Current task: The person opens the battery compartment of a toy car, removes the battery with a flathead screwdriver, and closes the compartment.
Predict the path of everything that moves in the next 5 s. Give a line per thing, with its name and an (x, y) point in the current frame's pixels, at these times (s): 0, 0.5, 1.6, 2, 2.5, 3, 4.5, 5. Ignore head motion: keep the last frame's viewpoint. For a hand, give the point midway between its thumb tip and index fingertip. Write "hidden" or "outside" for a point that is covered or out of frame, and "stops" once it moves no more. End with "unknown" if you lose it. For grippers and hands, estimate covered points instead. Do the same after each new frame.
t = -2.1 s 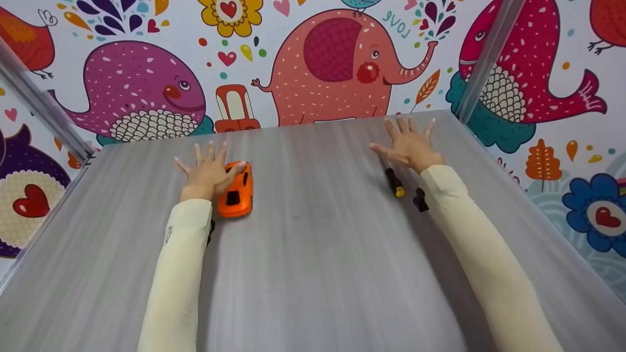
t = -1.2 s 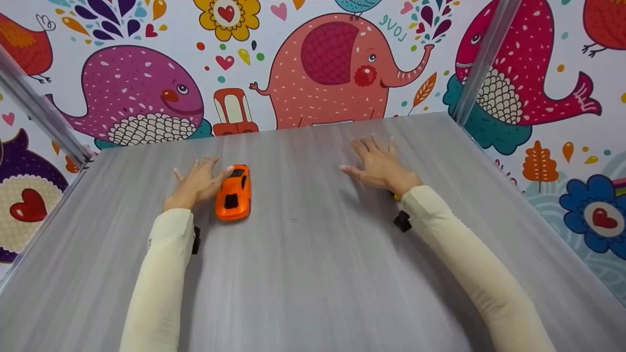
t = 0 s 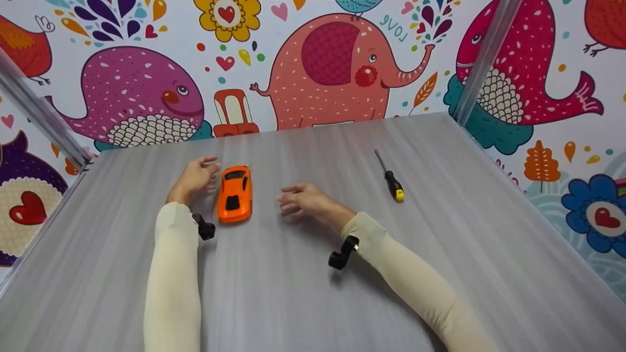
orange toy car: (235, 195) (235, 195) (237, 196) (240, 196) (243, 195) (251, 195) (295, 195) (303, 200)
left hand: (218, 166) (224, 169) (231, 176) (225, 179) (227, 183) (234, 193) (262, 202) (269, 205)
right hand: (279, 200) (257, 204) (244, 208) (251, 206) (262, 204) (275, 199) (326, 188) (334, 190)

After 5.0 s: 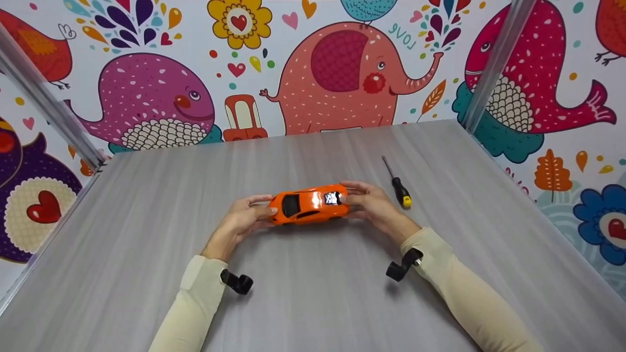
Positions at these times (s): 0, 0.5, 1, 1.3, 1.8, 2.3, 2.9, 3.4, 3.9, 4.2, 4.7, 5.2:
left hand: (276, 209) (280, 210) (281, 209) (285, 215) (282, 211) (279, 205) (279, 205) (277, 206) (276, 205) (276, 204) (272, 199) (268, 195)

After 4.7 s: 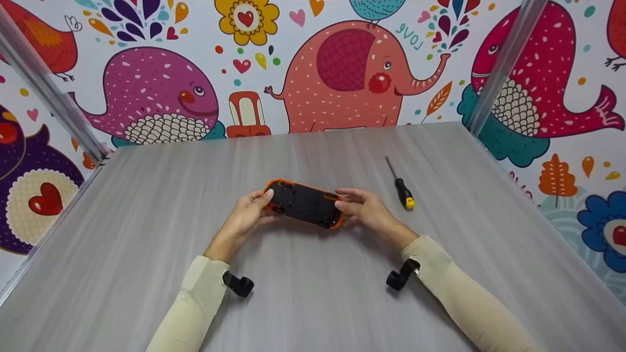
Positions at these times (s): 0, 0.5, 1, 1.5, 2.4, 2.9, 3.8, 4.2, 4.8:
left hand: (274, 197) (271, 192) (276, 190) (290, 188) (300, 200) stops
right hand: (336, 201) (335, 204) (332, 213) (330, 217) (324, 220) (328, 214) (319, 197) (319, 200) (317, 203)

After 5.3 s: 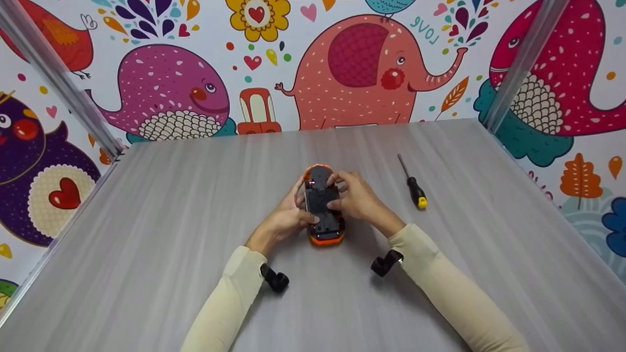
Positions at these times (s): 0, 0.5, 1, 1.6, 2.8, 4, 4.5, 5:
black battery cover: (322, 200) (322, 199) (325, 186) (351, 162) (367, 171) stops
right hand: (328, 200) (330, 197) (337, 182) (363, 157) (377, 171) (377, 174) (378, 178) (375, 167)

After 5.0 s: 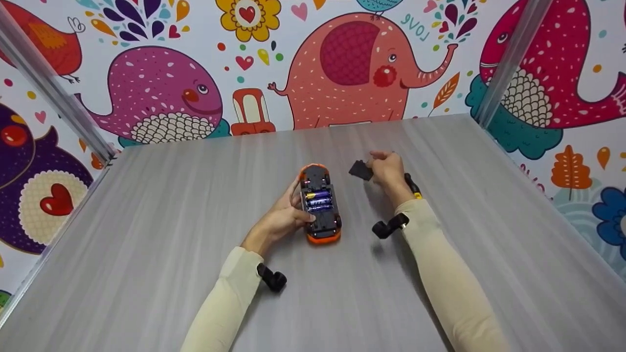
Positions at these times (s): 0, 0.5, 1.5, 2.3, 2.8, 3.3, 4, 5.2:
black and yellow screwdriver: (409, 181) (409, 181) (409, 181) (406, 178) (406, 178) (405, 177) (398, 162) (395, 153)
right hand: (370, 164) (376, 164) (408, 172) (406, 186) (406, 191) (409, 188) (406, 167) (409, 140)

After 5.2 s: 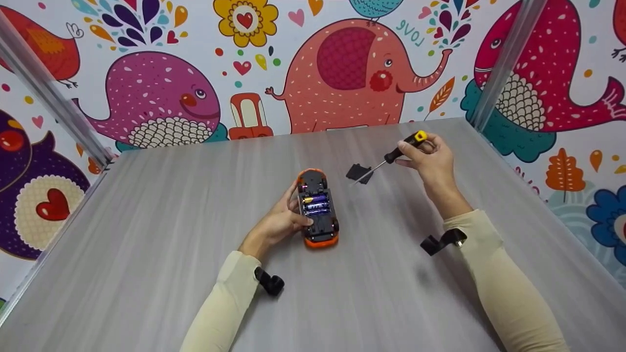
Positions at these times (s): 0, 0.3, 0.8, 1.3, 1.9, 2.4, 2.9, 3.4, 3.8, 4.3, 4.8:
black and yellow screwdriver: (391, 156) (384, 159) (374, 155) (365, 156) (363, 161) (360, 163) (358, 164) (355, 166) stops
right hand: (405, 144) (398, 145) (386, 136) (378, 138) (375, 144) (371, 148) (369, 149) (365, 151) (360, 155) stops

